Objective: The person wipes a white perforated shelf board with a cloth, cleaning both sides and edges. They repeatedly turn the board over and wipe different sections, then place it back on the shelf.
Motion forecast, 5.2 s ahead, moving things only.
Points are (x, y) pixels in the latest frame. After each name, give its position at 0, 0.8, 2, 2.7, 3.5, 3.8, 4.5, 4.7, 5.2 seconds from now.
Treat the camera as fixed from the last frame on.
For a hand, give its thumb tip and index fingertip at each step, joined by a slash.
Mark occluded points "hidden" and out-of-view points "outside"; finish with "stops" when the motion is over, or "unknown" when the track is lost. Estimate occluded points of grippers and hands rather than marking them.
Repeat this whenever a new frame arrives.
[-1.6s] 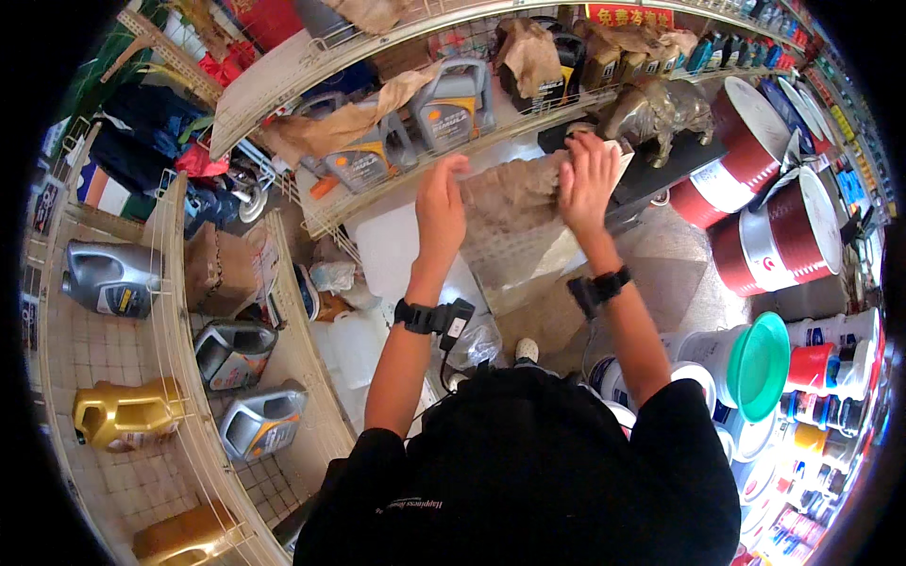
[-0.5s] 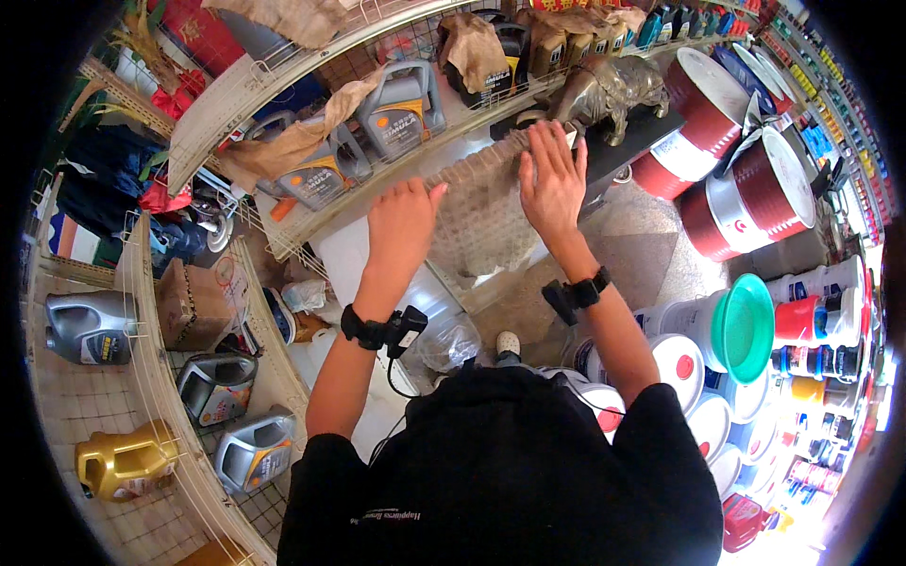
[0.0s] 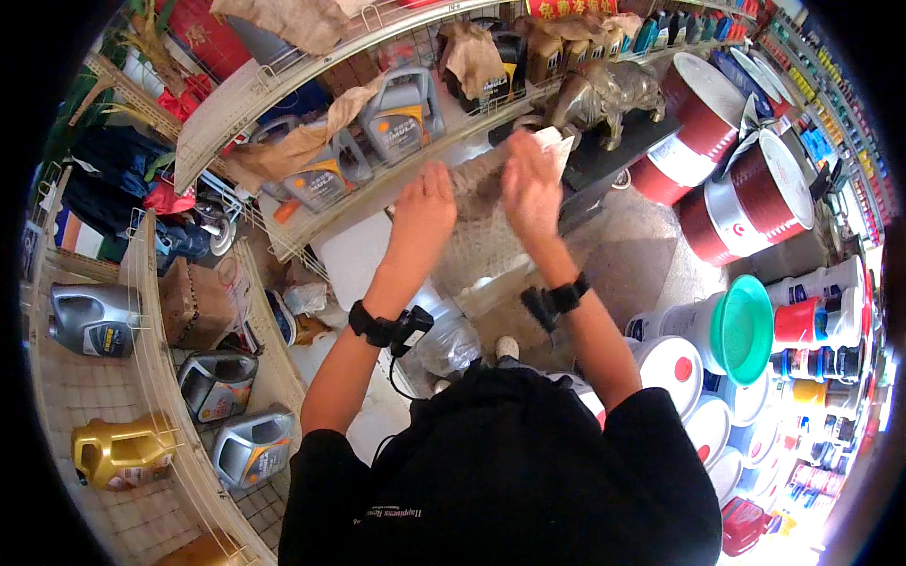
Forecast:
gray-brown cleaning cloth: (478, 212) (503, 211) (467, 224) (445, 244) (419, 268) (427, 257) (448, 254) (456, 239) (437, 249)
white perforated shelf board: (498, 269) (511, 270) (486, 248) (486, 233) (483, 217) (489, 205) (470, 200) (484, 218) (464, 209)
left hand: (438, 204)/(434, 165) (455, 212)/(469, 169) (401, 232)/(371, 209) (413, 231)/(408, 217) (392, 227)/(389, 222) (396, 220)/(390, 222) (406, 214)/(390, 206) (432, 224)/(416, 212) (401, 219)/(387, 211)
right hand: (513, 165)/(516, 146) (532, 153)/(532, 136) (525, 162)/(513, 141) (466, 194)/(461, 173) (396, 222)/(388, 205) (406, 215)/(387, 196) (490, 203)/(486, 191) (446, 175)/(442, 165) (467, 234)/(466, 230)

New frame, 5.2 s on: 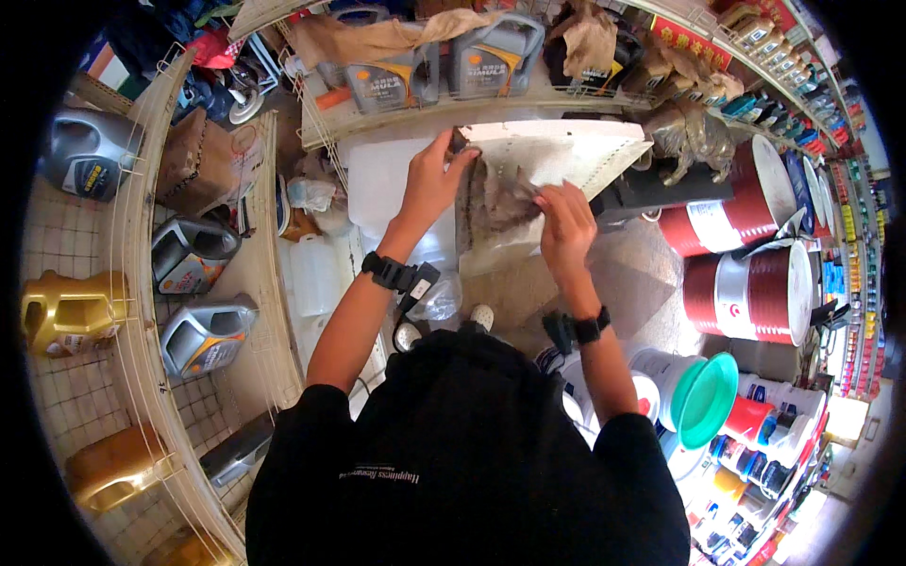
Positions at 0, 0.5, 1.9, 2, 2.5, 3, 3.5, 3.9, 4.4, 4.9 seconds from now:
gray-brown cleaning cloth: (498, 198) (544, 168) (544, 212) (541, 210) (517, 199) (527, 216) (529, 220) (528, 209) (529, 201) (514, 198)
white perforated shelf board: (541, 173) (552, 202) (580, 215) (581, 213) (583, 213) (589, 225) (595, 226) (592, 218) (590, 210) (580, 194)
left hand: (474, 152)/(461, 138) (496, 169)/(482, 153) (500, 190)/(488, 177) (493, 191)/(487, 181) (490, 139)/(490, 126) (506, 185)/(506, 178) (506, 194)/(514, 173) (512, 161)/(509, 151) (500, 164)/(505, 158) (478, 143)/(485, 138)
right hand: (536, 198)/(539, 194) (589, 89)/(594, 90) (541, 162)/(529, 155) (548, 176)/(525, 162) (538, 160)/(529, 148) (544, 173)/(526, 159) (545, 183)/(531, 164) (537, 158)/(533, 147) (529, 177)/(514, 163) (506, 149)/(503, 136)

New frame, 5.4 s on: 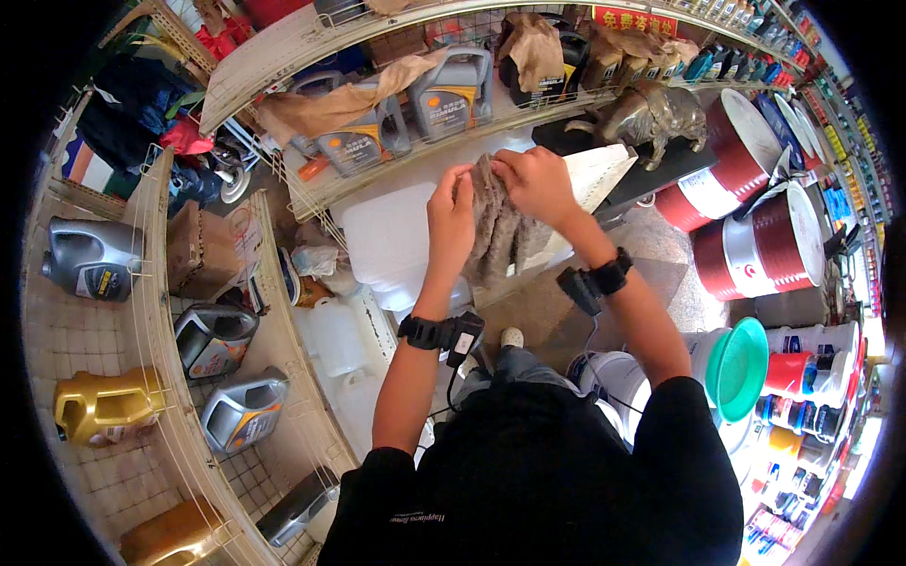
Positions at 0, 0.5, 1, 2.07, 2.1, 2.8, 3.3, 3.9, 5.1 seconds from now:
gray-brown cleaning cloth: (498, 226) (461, 228) (477, 226) (479, 209) (480, 206) (507, 194) (522, 213) (489, 205) (569, 189)
white perforated shelf board: (559, 219) (548, 208) (546, 210) (571, 181) (574, 181) (577, 174) (596, 182) (573, 171) (583, 155)
left hand: (468, 177)/(471, 173) (427, 202)/(433, 198) (453, 195)/(458, 186) (441, 186)/(445, 166) (442, 185)/(445, 165) (473, 153)/(479, 144) (536, 155)/(507, 171) (517, 176)/(492, 139) (535, 176)/(512, 155)
right hand: (496, 166)/(501, 164) (480, 232)/(466, 211) (508, 253)/(503, 234) (486, 185)/(484, 169) (493, 183)/(490, 167) (515, 254)/(507, 260) (513, 238)/(494, 244) (521, 222)/(508, 214) (565, 185)/(581, 172)

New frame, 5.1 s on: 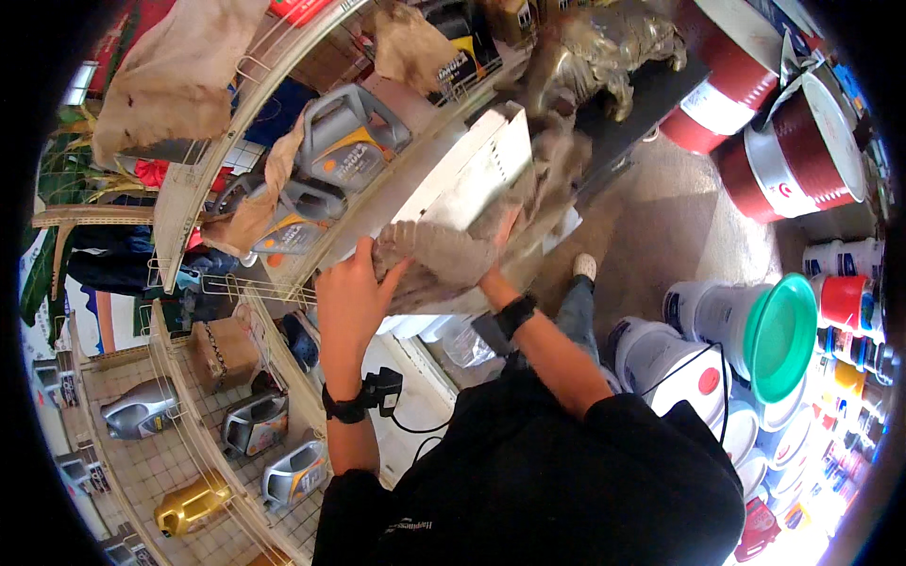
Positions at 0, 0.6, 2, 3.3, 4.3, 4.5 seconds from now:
gray-brown cleaning cloth: (474, 233) (455, 216) (420, 227) (454, 221) (493, 184) (485, 177)
white perforated shelf board: (464, 195) (434, 191) (450, 293) (456, 288) (469, 280) (477, 282)
left hand: (403, 263)/(369, 251) (386, 260)/(357, 251) (364, 271)/(353, 273) (410, 260)/(394, 256) (428, 235)/(398, 237) (435, 233)/(405, 240)
right hand: (484, 214)/(502, 186) (464, 186)/(476, 162) (421, 205)/(414, 189) (461, 192)/(468, 155) (541, 98)/(551, 99) (534, 73)/(548, 80)

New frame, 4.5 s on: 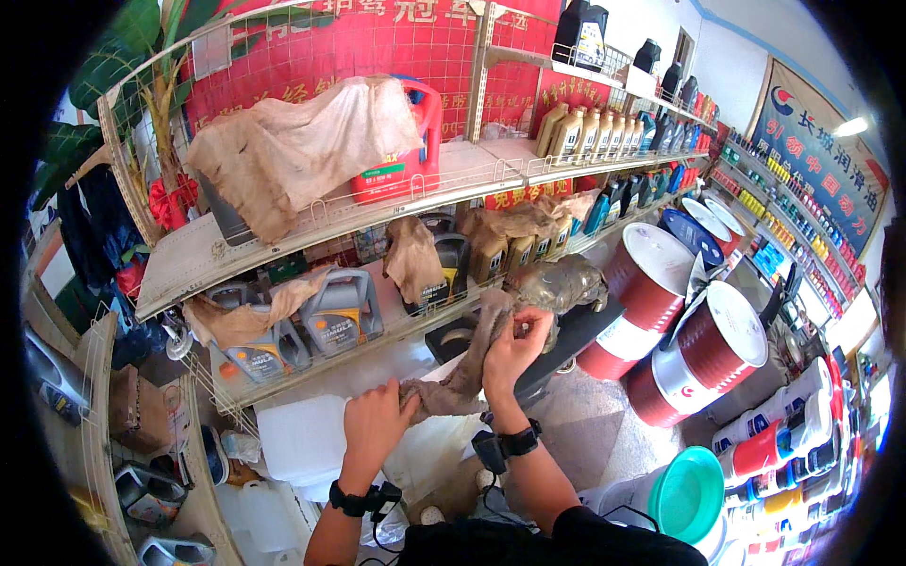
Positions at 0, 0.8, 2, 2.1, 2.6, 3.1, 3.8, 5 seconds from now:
gray-brown cleaning cloth: (464, 371) (415, 410) (437, 376) (438, 392) (415, 399) (390, 413) (384, 441) (395, 441)
white perforated shelf board: (436, 441) (430, 395) (411, 437) (418, 431) (426, 426) (399, 456) (445, 450) (428, 482)
left hand: (415, 401)/(390, 400) (395, 399)/(377, 398) (381, 391)/(374, 389) (387, 390)/(377, 390) (382, 399)/(374, 399) (352, 412)/(343, 402) (316, 472)/(308, 461) (345, 490)/(333, 490)
right hand: (511, 315)/(518, 320) (443, 388)/(436, 394) (463, 357)/(466, 362) (470, 375)/(471, 373) (425, 368)/(425, 357) (404, 400)/(413, 378) (471, 417)/(434, 385) (453, 437)/(423, 411)

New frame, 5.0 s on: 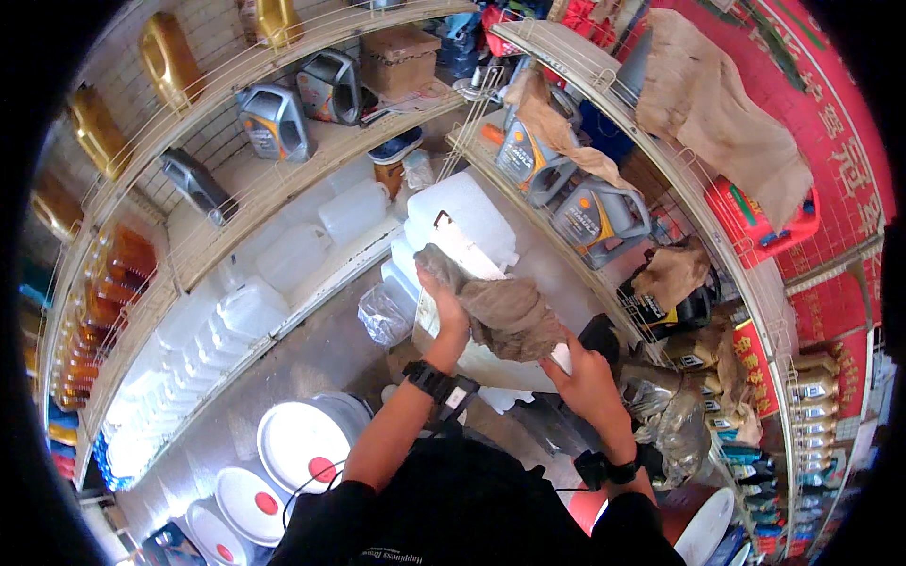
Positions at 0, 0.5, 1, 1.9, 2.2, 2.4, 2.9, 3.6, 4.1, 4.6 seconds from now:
gray-brown cleaning cloth: (503, 311) (515, 301) (527, 301) (534, 296) (538, 281) (546, 295) (554, 236) (537, 233) (567, 265) (497, 284)
white perforated shelf board: (484, 347) (523, 338) (532, 333) (520, 328) (517, 324) (520, 307) (529, 315) (533, 316) (539, 334) (488, 341)
left hand: (436, 270)/(428, 261) (488, 270)/(469, 237) (485, 281)/(499, 274) (529, 293)/(512, 251) (536, 272)/(509, 235) (534, 317)/(528, 295) (546, 230)/(552, 205) (503, 221)/(497, 214) (541, 263)/(541, 240) (466, 295)/(455, 263)
right hand: (545, 361)/(563, 324) (560, 369)/(577, 348) (572, 349)/(588, 329) (569, 344)/(579, 326) (567, 345)/(579, 333) (583, 336)/(595, 326) (573, 325)/(586, 313) (565, 313)/(579, 304) (576, 322)/(584, 308) (547, 323)/(557, 289)

